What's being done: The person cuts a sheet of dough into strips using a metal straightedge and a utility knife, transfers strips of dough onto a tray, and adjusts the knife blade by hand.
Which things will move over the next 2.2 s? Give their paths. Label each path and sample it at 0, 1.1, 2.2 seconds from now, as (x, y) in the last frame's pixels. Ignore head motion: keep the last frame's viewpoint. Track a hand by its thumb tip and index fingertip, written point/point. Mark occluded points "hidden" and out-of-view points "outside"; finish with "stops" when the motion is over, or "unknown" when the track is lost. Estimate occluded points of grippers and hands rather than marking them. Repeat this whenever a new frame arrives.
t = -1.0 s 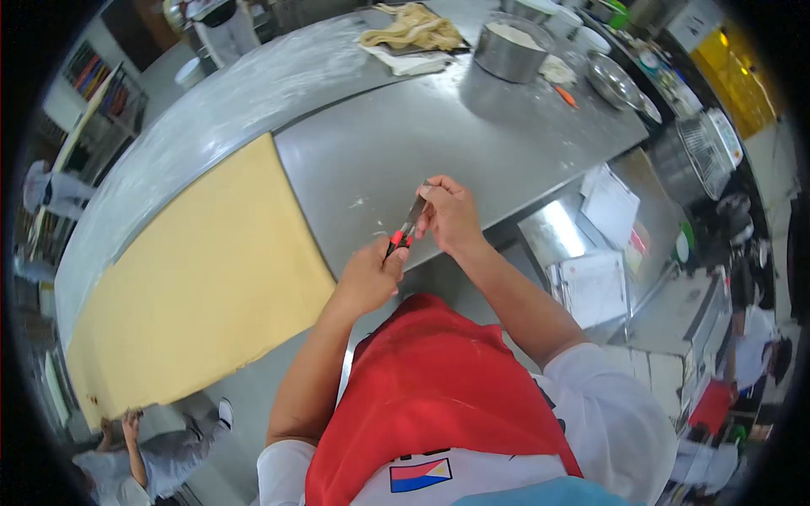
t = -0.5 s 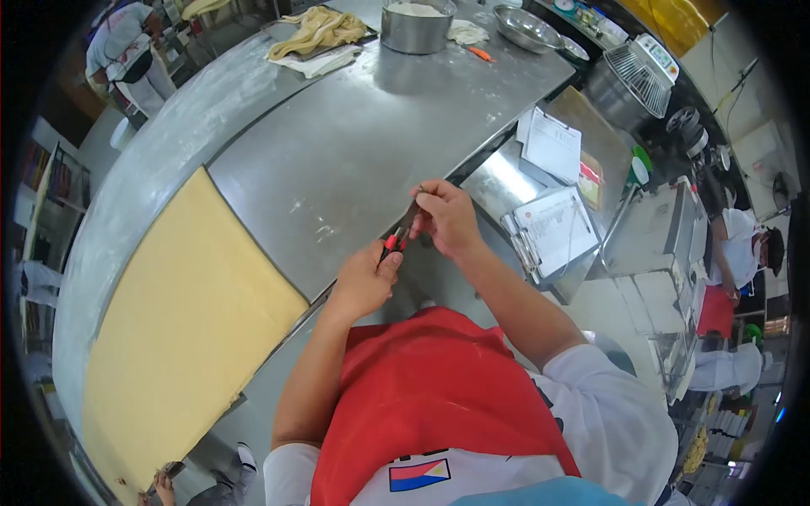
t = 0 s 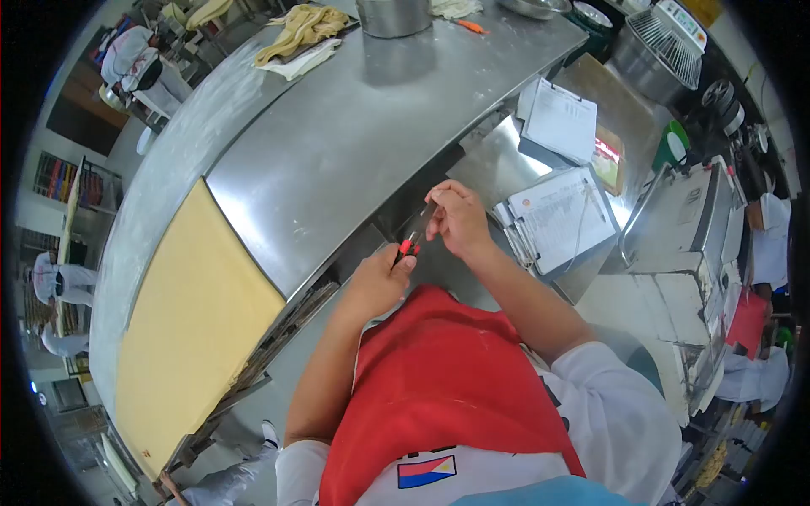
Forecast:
red and black utility knife: (408, 247) (427, 238) (409, 279)
left hand: (411, 256)/(404, 269) (399, 227)/(398, 221) (369, 277)/(375, 277)
right hand: (435, 192)/(428, 196) (457, 265)/(445, 228) (445, 287)/(419, 261)

